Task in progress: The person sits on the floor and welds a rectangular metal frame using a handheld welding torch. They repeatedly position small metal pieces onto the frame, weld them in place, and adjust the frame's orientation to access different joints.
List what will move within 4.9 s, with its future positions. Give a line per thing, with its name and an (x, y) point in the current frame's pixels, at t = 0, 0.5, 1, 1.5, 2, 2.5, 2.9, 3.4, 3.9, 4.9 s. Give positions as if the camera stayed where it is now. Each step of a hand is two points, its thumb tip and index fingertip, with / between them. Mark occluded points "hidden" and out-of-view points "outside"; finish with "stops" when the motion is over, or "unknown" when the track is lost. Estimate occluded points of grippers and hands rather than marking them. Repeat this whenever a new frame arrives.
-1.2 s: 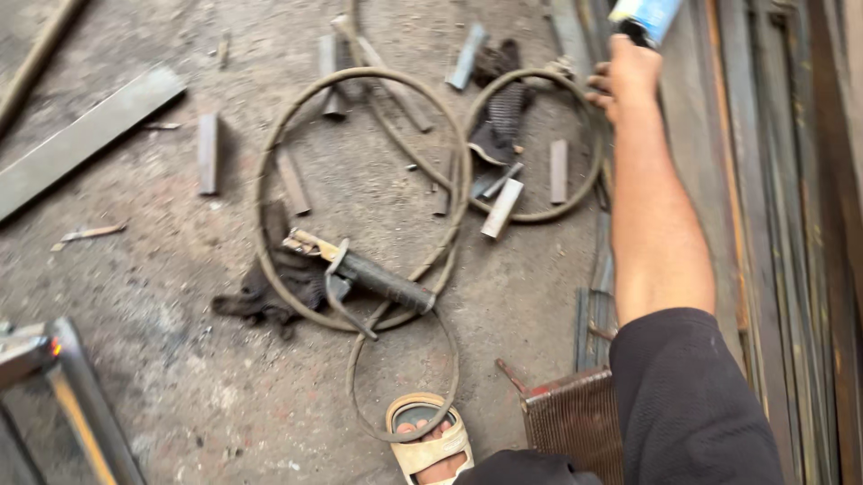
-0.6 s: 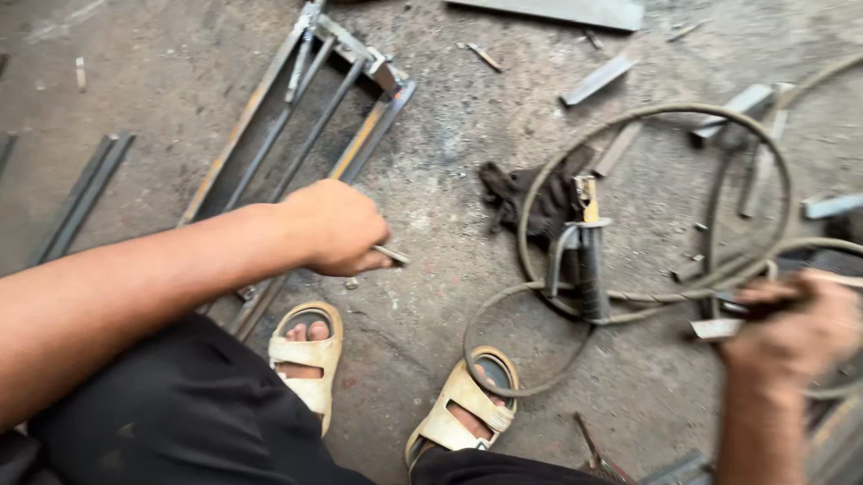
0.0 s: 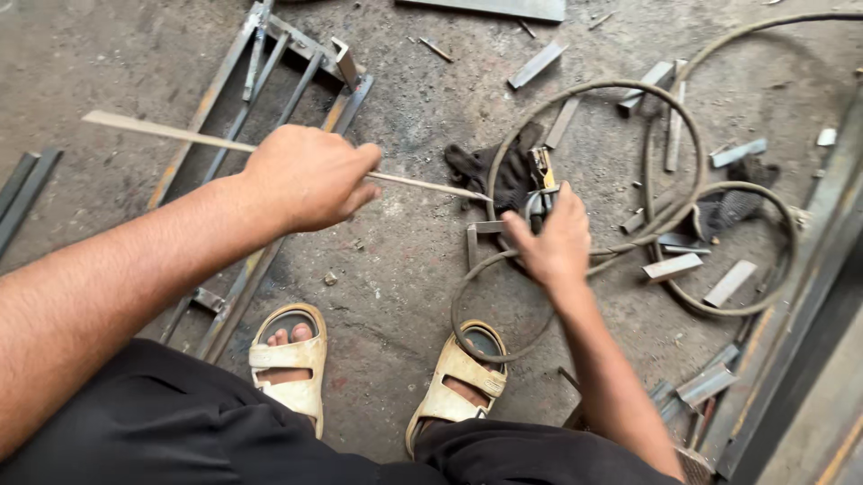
welding electrode rod: (286, 156) (233, 115) (252, 82) (236, 58) (271, 80) (304, 18) (294, 8) (391, 46) (811, 182) (767, 165)
black electrode holder with cable: (543, 202) (549, 206) (517, 238) (520, 247) (526, 238) (491, 243) (454, 258) (546, 274) (694, 347) (693, 329)
left hand: (375, 186)/(358, 174) (351, 142)/(335, 142) (356, 123)/(343, 119) (374, 127)/(350, 114) (359, 120)/(325, 105) (276, 13)/(221, 26) (265, 3)/(202, 7) (347, 33)/outside (469, 193)/(467, 181) (520, 93)/(521, 76)
right hand: (511, 219)/(562, 187) (525, 236)/(578, 212) (507, 300)/(508, 233) (513, 310)/(512, 238) (522, 293)/(526, 230) (492, 286)/(499, 226) (453, 303)/(456, 248) (578, 292)/(550, 241) (732, 342)/(716, 319) (729, 318)/(705, 298)

